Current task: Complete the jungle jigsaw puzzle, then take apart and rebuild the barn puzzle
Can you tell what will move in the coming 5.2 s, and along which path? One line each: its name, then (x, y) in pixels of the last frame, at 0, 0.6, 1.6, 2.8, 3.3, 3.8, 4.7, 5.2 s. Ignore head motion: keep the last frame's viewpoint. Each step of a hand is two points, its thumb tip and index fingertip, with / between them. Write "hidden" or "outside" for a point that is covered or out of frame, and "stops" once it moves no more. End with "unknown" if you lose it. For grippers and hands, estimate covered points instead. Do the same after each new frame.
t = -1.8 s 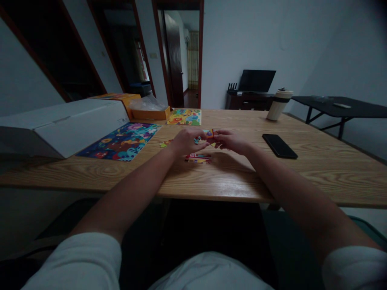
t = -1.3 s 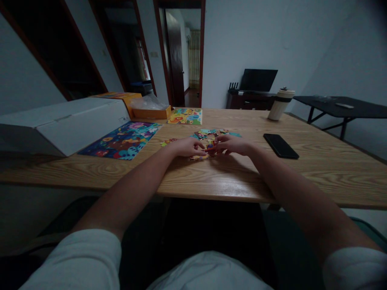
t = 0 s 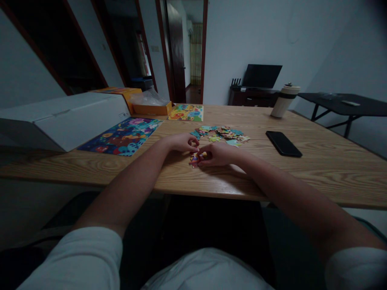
red barn door puzzle piece: (195, 160) (210, 159) (208, 159) stops
pink and yellow puzzle piece: hidden hidden hidden hidden (194, 136) (195, 125) (191, 127) (183, 129)
yellow-green puzzle piece: hidden hidden hidden hidden hidden (225, 132) (220, 123) (241, 131)
left hand: (199, 152)/(198, 147) (198, 152)/(198, 147) (199, 151)/(198, 147) (196, 139)/(190, 130) (196, 141)/(195, 138) (194, 126)/(193, 129) (195, 129)/(194, 123) (190, 134)/(186, 131)
right hand: (200, 167)/(199, 159) (211, 165)/(215, 157) (210, 164)/(213, 161) (229, 136)/(229, 134) (225, 136)/(226, 135) (225, 135)/(224, 135) (224, 126)/(224, 129) (240, 129)/(240, 127)

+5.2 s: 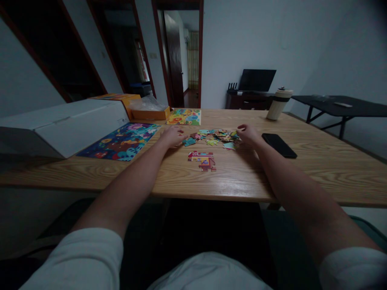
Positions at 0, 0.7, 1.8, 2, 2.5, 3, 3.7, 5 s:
dark red and green puzzle piece: hidden (192, 143) (198, 142) (195, 138) stops
light blue puzzle piece: (229, 146) (229, 145) (228, 145) (227, 145) (221, 148) (208, 148) (207, 151) (211, 151)
left hand: (188, 137)/(184, 135) (194, 135)/(192, 139) (203, 143)/(203, 143) (194, 133)/(194, 138) (203, 156)/(201, 151) (204, 160)/(201, 154) (203, 157)/(204, 154) (199, 159)/(194, 155)
right hand: (236, 132)/(237, 130) (226, 149)/(229, 146) (227, 150)/(236, 149) (226, 151)/(230, 146) (224, 155)/(224, 148) (212, 147)/(214, 146) (210, 153)/(211, 150) (215, 150)/(215, 150)

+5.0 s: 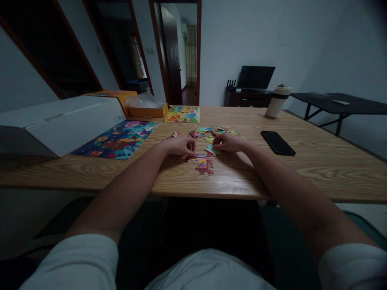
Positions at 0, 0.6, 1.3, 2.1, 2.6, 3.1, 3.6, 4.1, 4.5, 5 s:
light blue puzzle piece: (210, 149) (222, 151) (231, 150) stops
green and blue puzzle piece: hidden hidden hidden (236, 134) (236, 126) (236, 128) hidden hidden hidden hidden
red barn roof puzzle piece with green edge: hidden hidden hidden hidden hidden hidden (194, 137) (193, 140) (194, 144) (204, 145)
left hand: (198, 158)/(192, 153) (196, 160)/(192, 154) (195, 150)/(192, 149) (193, 148)/(192, 148) (193, 149)/(192, 147) (193, 149)/(193, 147) (197, 145)/(197, 143) (196, 143)/(194, 138) (196, 146)/(198, 140) (206, 143)/(205, 139)
right hand: (214, 148)/(214, 148) (222, 156)/(220, 151) (235, 140)/(237, 139) (234, 140)/(234, 132) (237, 126)/(235, 131) (239, 131)/(236, 132) (230, 128)/(229, 113) (204, 156)/(203, 135) (208, 164)/(205, 154) (208, 143)/(207, 143)

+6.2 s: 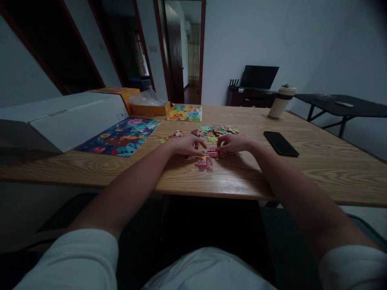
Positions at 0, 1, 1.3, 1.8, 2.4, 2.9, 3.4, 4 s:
farm animal puzzle piece: hidden hidden hidden hidden hidden (228, 129) (222, 126) (213, 154)
left hand: (204, 156)/(205, 149) (203, 160)/(208, 158) (205, 157)/(208, 155) (207, 162)/(208, 158) (198, 138)/(198, 136) (190, 132)/(191, 132) (188, 129)/(187, 128) (198, 142)/(198, 141)
right hand: (220, 151)/(218, 150) (216, 157)/(220, 148) (216, 144)/(219, 141) (234, 134)/(234, 134) (230, 134)/(228, 128) (225, 135)/(227, 125) (227, 125)/(224, 126) (218, 154)/(218, 151)

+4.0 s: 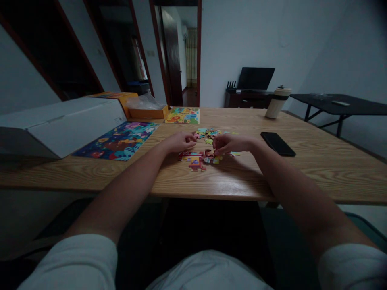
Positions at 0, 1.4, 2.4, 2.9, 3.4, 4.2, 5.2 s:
joined red barn puzzle section: (192, 157) (197, 162) (198, 158) (206, 160) (202, 159) stops
red barn door puzzle piece: (198, 165) (198, 168) (200, 166) (207, 168) stops
light blue puzzle piece: (231, 151) (231, 151) (231, 151) (231, 151) (231, 151) (232, 150) (213, 150)
farm animal puzzle piece: (210, 156) (211, 170) (212, 169) (221, 170) stops
left hand: (196, 144)/(196, 144) (207, 167)/(207, 156) (202, 166)/(204, 155) (209, 164)/(211, 151) (202, 164)/(202, 156) (198, 163)/(198, 152) (198, 163)/(201, 151)
right hand: (215, 156)/(216, 153) (214, 168)/(211, 162) (264, 185)/(235, 166) unknown

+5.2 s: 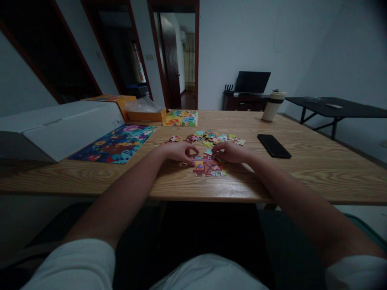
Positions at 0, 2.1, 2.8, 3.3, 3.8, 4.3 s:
barn roof peak puzzle piece: hidden (221, 141) (203, 137) (199, 141) (204, 152) (207, 153)
right hand: (219, 155)/(213, 157) (222, 141)/(222, 141) (212, 145)/(207, 142) (214, 162)/(212, 153) (214, 157)/(209, 153) (215, 155)/(212, 151)

